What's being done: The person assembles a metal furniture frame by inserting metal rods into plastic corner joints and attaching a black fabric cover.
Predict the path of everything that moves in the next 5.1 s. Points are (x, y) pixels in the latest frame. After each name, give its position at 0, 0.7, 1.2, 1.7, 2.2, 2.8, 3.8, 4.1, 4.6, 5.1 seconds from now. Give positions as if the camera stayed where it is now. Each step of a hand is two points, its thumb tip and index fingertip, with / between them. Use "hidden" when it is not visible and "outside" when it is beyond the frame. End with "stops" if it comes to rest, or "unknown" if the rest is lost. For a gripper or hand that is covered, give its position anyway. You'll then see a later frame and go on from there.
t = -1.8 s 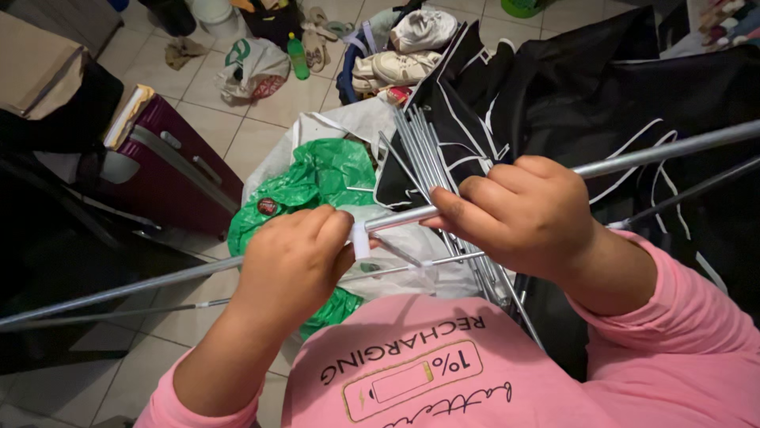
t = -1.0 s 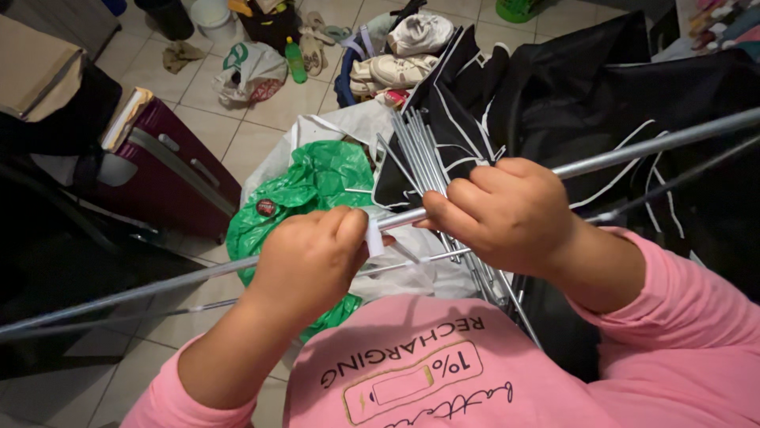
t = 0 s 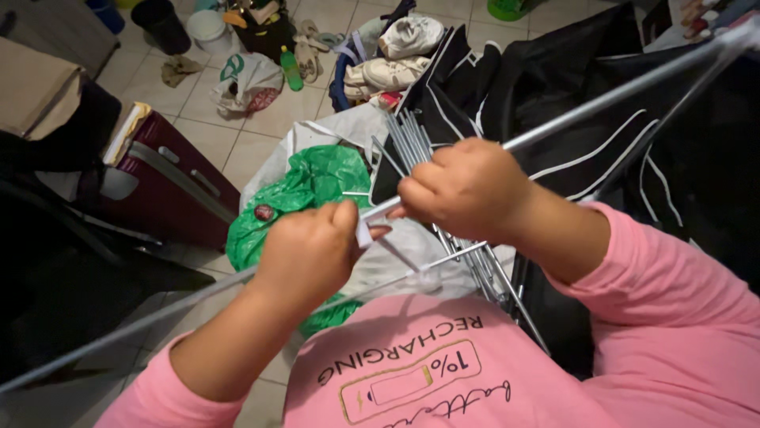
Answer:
metal rod frame with white joints: (395, 253) (356, 230) (341, 168) (346, 134) (354, 167) (330, 161) (327, 171) (329, 170) (330, 168) (345, 138)
silver metal rod: hidden hidden hidden hidden hidden (447, 202) (409, 193) (403, 196) (408, 194) (413, 199)
left hand: (375, 228)/(342, 232) (325, 185)/(293, 183) (315, 102)/(289, 95) (306, 82)/(302, 61) (347, 132)/(342, 99) (308, 119)/(311, 97) (311, 126)/(312, 113) (313, 126)/(314, 114) (319, 130)/(321, 120) (333, 142)/(336, 120)
right hand: (396, 214)/(430, 198) (380, 181)/(379, 140) (369, 216)/(366, 189) (443, 200)/(442, 197) (435, 255)/(438, 242) (511, 263)/(501, 257) (476, 257)/(470, 236) (456, 258)/(452, 233) (464, 256)/(461, 230) (464, 256)/(448, 257)

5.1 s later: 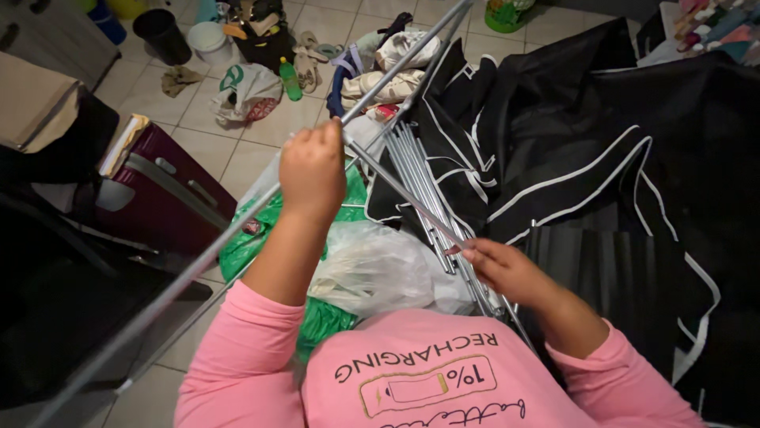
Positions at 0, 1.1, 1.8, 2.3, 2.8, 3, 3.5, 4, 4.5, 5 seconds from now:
metal rod frame with white joints: (344, 140) (344, 155) (353, 144) (369, 102) (372, 110) (354, 124) (274, 138) (276, 144) (270, 143) (258, 136)
silver metal rod: (412, 200) (407, 244) (409, 220) (418, 192) (412, 219) (408, 219) (361, 203) (354, 213) (352, 203) (350, 160)
left hand: (332, 144)/(335, 123) (351, 200)/(358, 168) (360, 167)/(365, 145) (378, 187)/(375, 185) (306, 187)/(321, 124) (364, 158)/(371, 115) (261, 108)/(269, 103) (284, 125)/(298, 106) (278, 123)/(288, 97) (218, 62)/(250, 68)
right hand: (465, 256)/(448, 256) (422, 266)/(437, 290) (423, 236)/(426, 263) (432, 218)/(424, 231) (421, 241)/(419, 256) (421, 240)/(412, 255) (403, 258)/(414, 254) (396, 265)/(409, 281) (400, 262)/(401, 272) (469, 260)/(455, 229)

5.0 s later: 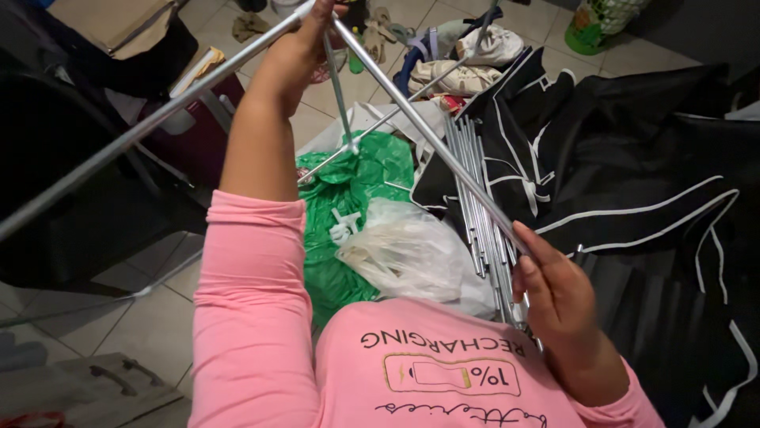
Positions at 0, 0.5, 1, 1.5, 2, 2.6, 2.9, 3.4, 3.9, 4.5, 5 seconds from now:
metal rod frame with white joints: (337, 89) (331, 103) (357, 113) (296, 103) (301, 144) (341, 145) (358, 134) (342, 136) (331, 129) (320, 133) (316, 126)
silver metal rod: (427, 133) (457, 135) (532, 57) (411, 22) outside (310, 5) (348, 16) (321, 20) hidden hidden hidden
left hand: (323, 3)/(345, 18) outside/(340, 21) (358, 12)/outside outside outside/(266, 47) (320, 59)/(335, 79) (375, 180)/(371, 166) (355, 182)/(369, 182) (343, 169)/(353, 176) stops
right hand: (525, 263)/(518, 228) (539, 293)/(599, 229) (466, 215)/(471, 182) (453, 211)/(453, 186) (409, 260)/(407, 220) (415, 246)/(423, 238) (422, 243)/(429, 235) (417, 247)/(422, 238) (436, 226)/(445, 199) (481, 247)/(491, 236) (477, 255)/(482, 250)

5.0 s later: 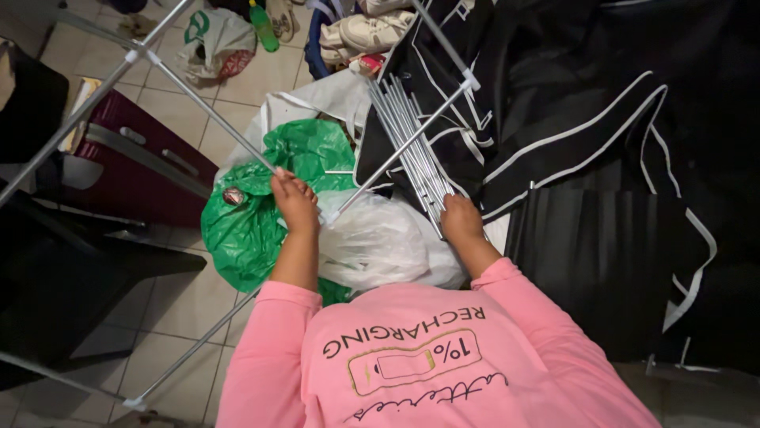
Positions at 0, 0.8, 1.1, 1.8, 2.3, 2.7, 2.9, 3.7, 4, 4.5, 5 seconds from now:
metal rod frame with white joints: (235, 137) (228, 129) (237, 117) (200, 89) (190, 79) (199, 79) (205, 81) (224, 81) (227, 80) (227, 83) (236, 84)
silver metal rod: hidden (58, 52) (60, 29) outside (63, 42) (165, 38) (209, 65) (221, 9) outside outside outside
silver metal rod: hidden (499, 198) (453, 257) (412, 234) (393, 228) (382, 230) (386, 225) (382, 232) (381, 234) (386, 237) (379, 238)
left hand: (281, 174)/(292, 178) (276, 165)/(288, 167) (281, 153)/(297, 156) (264, 133)/(280, 141) (250, 121)/(265, 130) (268, 130)/(268, 125) (269, 132)/(271, 128) (277, 129)/(287, 138) (280, 129)/(290, 136) (277, 126)/(288, 131) (290, 129)/(291, 123)
right hand: (445, 213)/(448, 207) (598, 232)/(594, 225) (587, 267)/(569, 263) (513, 287)/(499, 276) (486, 280)/(470, 265) (472, 281)/(456, 267) (468, 279)/(454, 265) (459, 288)/(445, 273) (455, 291)/(442, 276) (443, 291)/(441, 276) (427, 295)/(432, 278)

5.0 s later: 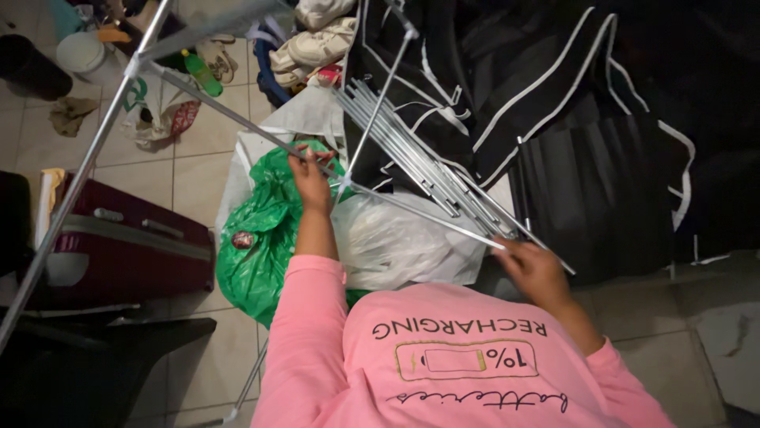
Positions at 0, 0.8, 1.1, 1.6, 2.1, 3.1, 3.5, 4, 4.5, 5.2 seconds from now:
metal rod frame with white joints: (247, 124) (258, 145) (233, 156) (199, 154) (179, 135) (220, 115) (208, 113) (287, 112) (343, 132) (345, 110)
silver metal rod: (208, 29) (239, 67) hidden hidden hidden (378, 95) (374, 134) (466, 149) (476, 208) (552, 122)
silver metal rod: (432, 220) (425, 226) (422, 225) (407, 207) (387, 199) (386, 207) (383, 206) (406, 192) (409, 207) (419, 207)
left hand: (309, 150)/(307, 144) (334, 186)/(323, 171) (337, 185)/(329, 170) (320, 169)/(316, 164) (300, 150)/(308, 158) (303, 155)/(306, 166) (305, 154)/(309, 163) (349, 148)/(344, 154) (378, 151)/(372, 162) (383, 159)/(373, 177)
right hand: (498, 255)/(497, 238) (467, 253)/(462, 240) (467, 252)/(463, 240) (470, 241)/(457, 222) (463, 241)/(440, 214) (446, 244)/(439, 221) (440, 243)/(431, 237) (432, 214)/(433, 203) (422, 223)/(437, 233) (424, 220)/(443, 224)

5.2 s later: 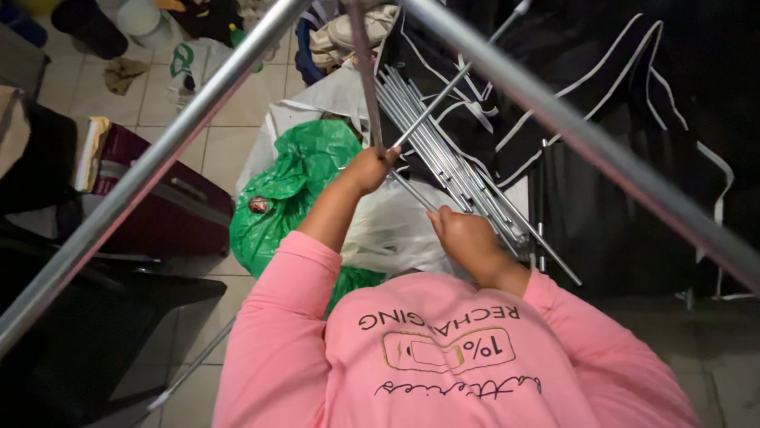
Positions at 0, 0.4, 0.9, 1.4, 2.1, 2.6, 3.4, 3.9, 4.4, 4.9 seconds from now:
metal rod frame with white joints: (369, 95) (381, 102) (401, 90) (375, 115) (344, 114) (379, 114) (252, 117) (275, 85) (231, 113) (302, 150)
silver metal rod: (582, 137) (560, 184) (604, 129) (520, 212) (464, 208) (486, 219) (394, 131) (376, 38) (94, 43) (169, 115)
silver metal rod: (425, 203) (427, 203) (418, 195) (414, 202) (417, 214) (424, 216) (397, 189) (396, 166) (324, 124) (265, 89)
left hand: (399, 150)/(387, 166) (406, 153)/(393, 169) (408, 153)/(399, 165) (411, 168)/(400, 183) (395, 163)/(390, 173) (411, 161)/(401, 174) (336, 147)/(324, 155) (318, 192)/(314, 195) (318, 191)/(320, 197) (349, 194)/(353, 209)
right hand: (428, 217)/(447, 225) (431, 212)/(439, 231) (418, 197)/(427, 211) (418, 199)/(429, 223) (424, 226)/(435, 232) (423, 225)/(435, 244) (448, 218)/(450, 208) (440, 190)/(447, 185) (477, 193)/(489, 182) (459, 191)/(480, 161)

